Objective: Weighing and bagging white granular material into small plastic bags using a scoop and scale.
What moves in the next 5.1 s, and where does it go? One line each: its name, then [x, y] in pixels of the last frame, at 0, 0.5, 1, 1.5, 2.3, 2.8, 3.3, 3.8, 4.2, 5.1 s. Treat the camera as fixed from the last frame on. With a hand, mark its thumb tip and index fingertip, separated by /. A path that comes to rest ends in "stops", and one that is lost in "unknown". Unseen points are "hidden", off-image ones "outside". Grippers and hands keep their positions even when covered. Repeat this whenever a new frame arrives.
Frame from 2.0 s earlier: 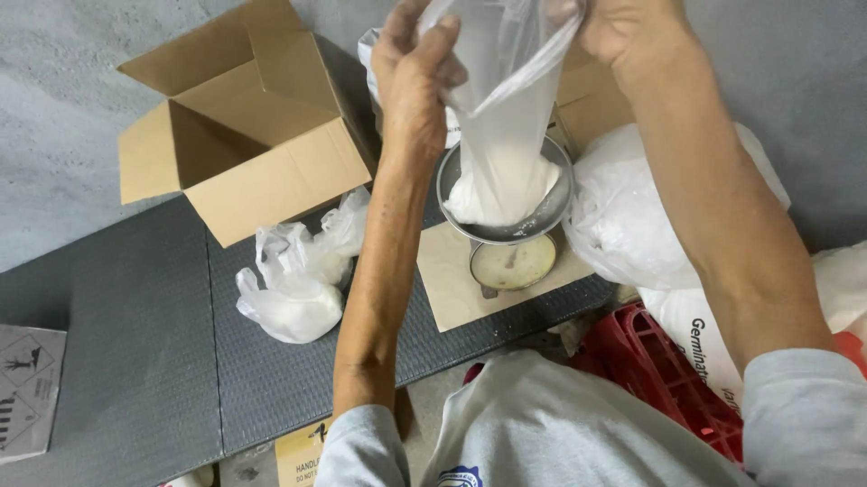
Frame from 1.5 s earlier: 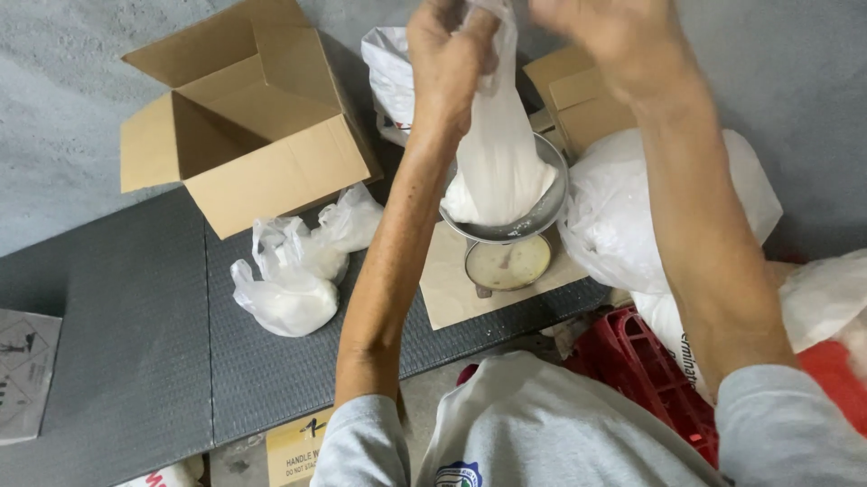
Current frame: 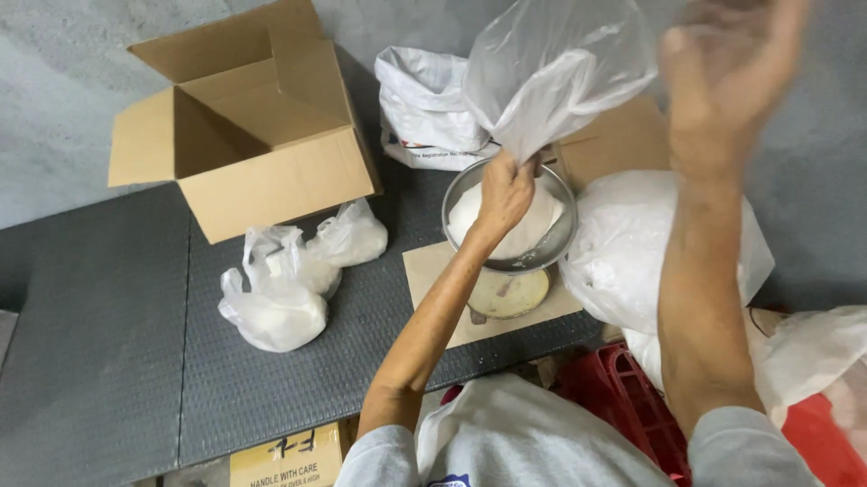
small plastic bag of white granules: [515, 189] [513, 201] [516, 207] [500, 199] [513, 212] [513, 212] [534, 217] [531, 228] [521, 222] [540, 232]
left hand: [534, 156]/[546, 152] [534, 163]/[541, 155] [528, 143]/[536, 128] [531, 41]/[527, 64] [533, 214]/[510, 174] [514, 199]/[521, 202] [539, 201]/[545, 201] [545, 210]/[548, 195] [529, 212]/[544, 204] [517, 207]/[520, 204]
right hand: [661, 44]/outside [558, 166]/[555, 145] [764, 26]/[776, 37] [496, 223]/[515, 155] [494, 156]/[490, 159] [547, 131]/[541, 133] unknown

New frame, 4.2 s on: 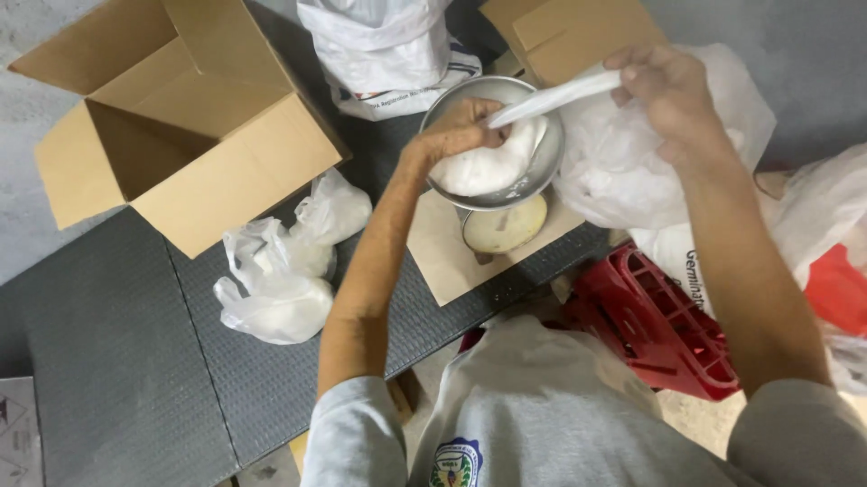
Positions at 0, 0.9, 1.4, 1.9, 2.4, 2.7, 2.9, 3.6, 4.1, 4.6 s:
small plastic bag of white granules: [493, 156] [517, 161] [512, 158] [508, 159] [513, 169] [507, 159] [508, 156] [532, 151] [520, 156] [517, 149]
left hand: [500, 142]/[513, 128] [485, 140]/[488, 135] [484, 172]/[490, 157] [491, 184]/[500, 167] [478, 181]/[497, 160] [484, 150]/[488, 135] [483, 137]/[484, 124] [503, 123]/[499, 117] [502, 124]/[500, 116] [508, 124]/[508, 114]
right hand: [627, 71]/[610, 66] [418, 253]/[417, 247] [394, 236]/[386, 224] [529, 191]/[512, 192] [468, 122]/[456, 127] [502, 125]/[497, 112] [520, 116]/[520, 109] [580, 94]/[574, 74] [537, 134]/[536, 116] [522, 145]/[521, 131]

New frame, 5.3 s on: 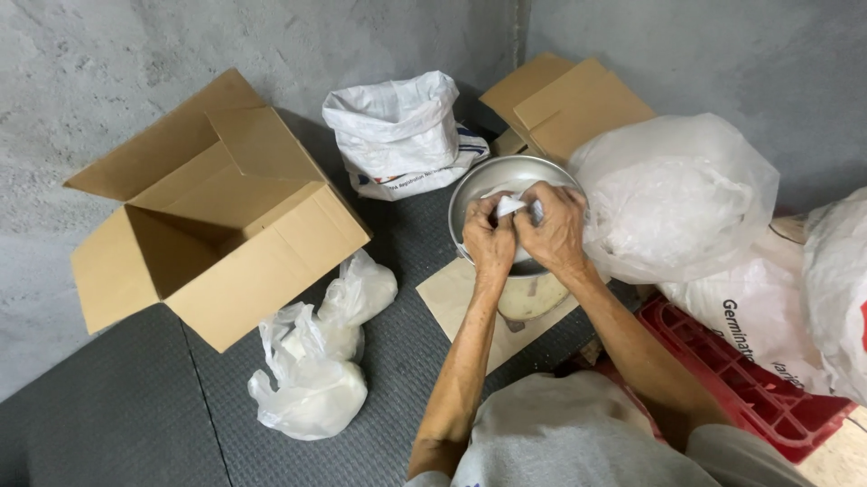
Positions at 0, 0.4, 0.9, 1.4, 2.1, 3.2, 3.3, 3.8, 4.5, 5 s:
small plastic bag of white granules: [512, 219] [519, 233] [515, 233] [519, 236] [527, 236] stops
left hand: [506, 209]/[506, 194] [506, 214]/[506, 207] [502, 205]/[509, 203] [503, 198]/[505, 197] [525, 211]/[515, 198] [512, 207]/[507, 201] [512, 210]/[506, 201] [514, 209]/[506, 196] [518, 214]/[510, 201] [520, 215]/[511, 203]
right hand: [522, 210]/[525, 201] [524, 204]/[530, 185] [515, 220]/[518, 196] [514, 205]/[522, 206] [520, 196]/[528, 196] [523, 207]/[521, 193] [514, 213]/[513, 191] [517, 191]/[516, 195] [513, 204]/[520, 199] [511, 189]/[513, 195]

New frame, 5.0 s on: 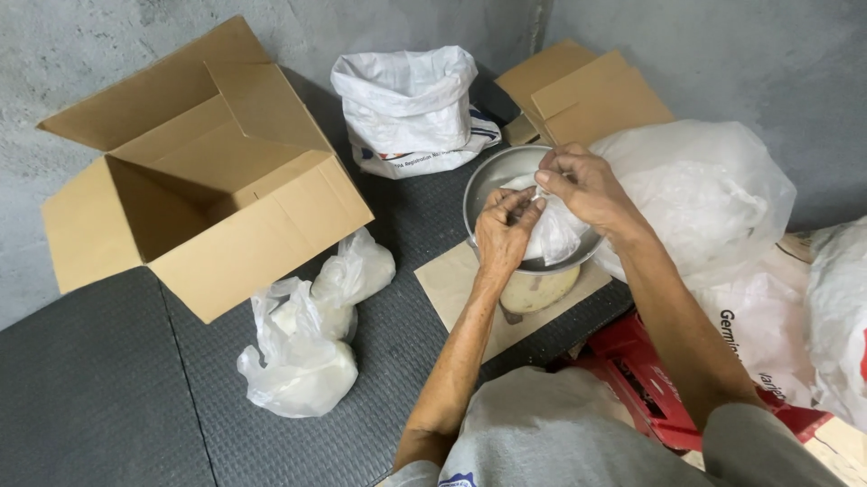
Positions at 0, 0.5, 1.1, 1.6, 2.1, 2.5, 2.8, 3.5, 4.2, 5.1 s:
small plastic bag of white granules: [550, 226] [543, 221] [532, 216] [541, 220] [526, 217] [493, 265] [420, 319] [363, 315] [395, 310] [395, 310]
left hand: [543, 205]/[534, 191] [538, 200]/[530, 191] [533, 191]/[523, 183] [537, 191]/[530, 182] [533, 246]/[505, 209] [469, 273]/[426, 239] [385, 310]/[379, 299] [373, 337]/[365, 320] [476, 315]/[483, 303] [656, 294]/[671, 287]
right hand: [539, 176]/[539, 183] [538, 187]/[542, 187] [532, 214]/[538, 180] [534, 215]/[537, 191] [533, 187]/[533, 186] [494, 231]/[498, 224] [423, 298]/[423, 292] [370, 322]/[373, 306] [504, 380]/[500, 365] [669, 227]/[682, 189]

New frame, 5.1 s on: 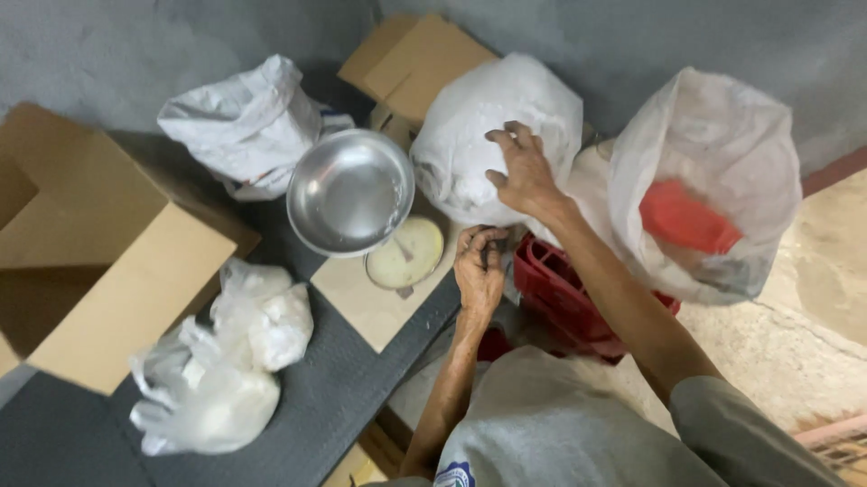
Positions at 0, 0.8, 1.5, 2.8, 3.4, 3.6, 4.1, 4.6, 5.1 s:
large translucent bag of plastic bags: [494, 139] [497, 150] [500, 166] [494, 165] [477, 169] [476, 165] [487, 174] [486, 169] [483, 181]
left hand: [491, 244]/[501, 233] [501, 207]/[497, 176] [502, 239]/[500, 233] [492, 191]/[478, 175] [439, 163]/[433, 160] [434, 178]/[430, 160] [486, 231]/[479, 222] [510, 224]/[494, 173] [473, 234]/[476, 229]
right hand: [492, 177]/[489, 137] [520, 213]/[517, 200] [514, 161]/[519, 159] [536, 204]/[512, 182] [509, 219]/[517, 198] [514, 220]/[516, 205] [559, 175]/[554, 176] [516, 205]/[515, 205] [529, 203]/[523, 182]

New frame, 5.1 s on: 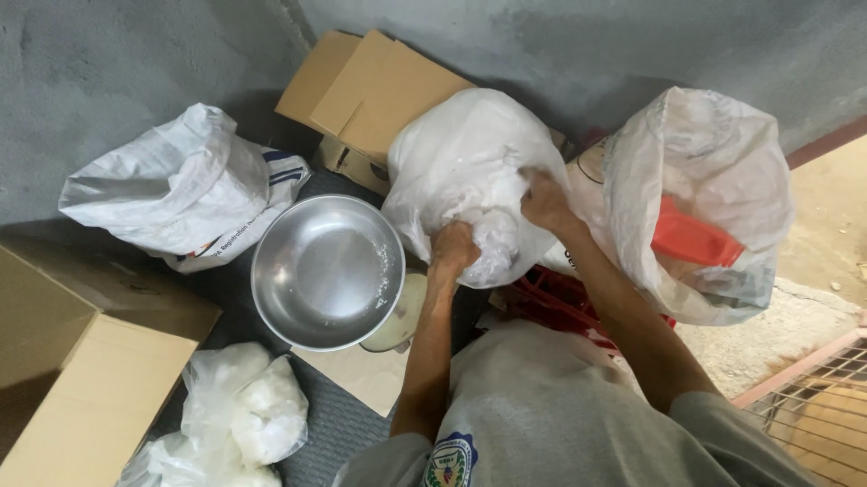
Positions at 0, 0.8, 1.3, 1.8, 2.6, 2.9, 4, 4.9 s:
empty clear plastic bag: hidden hidden hidden hidden [453, 219] [490, 233] [531, 349] [539, 366]
large translucent bag of plastic bags: [474, 183] [493, 180] [494, 172] [492, 170] [484, 181] [479, 170] stops
left hand: [469, 242]/[471, 235] [467, 242]/[465, 235] [488, 243]/[475, 224] [509, 194]/[487, 153] [449, 200]/[448, 182] [478, 220]/[476, 201] [475, 340]/[478, 322] [439, 374]/[452, 362]
right hand: [527, 200]/[516, 176] [550, 157]/[549, 158] [588, 137]/[569, 138] [552, 157]/[545, 156] [530, 209]/[519, 182] [513, 191]/[514, 186] [564, 366]/[547, 344] [600, 346]/[569, 334]

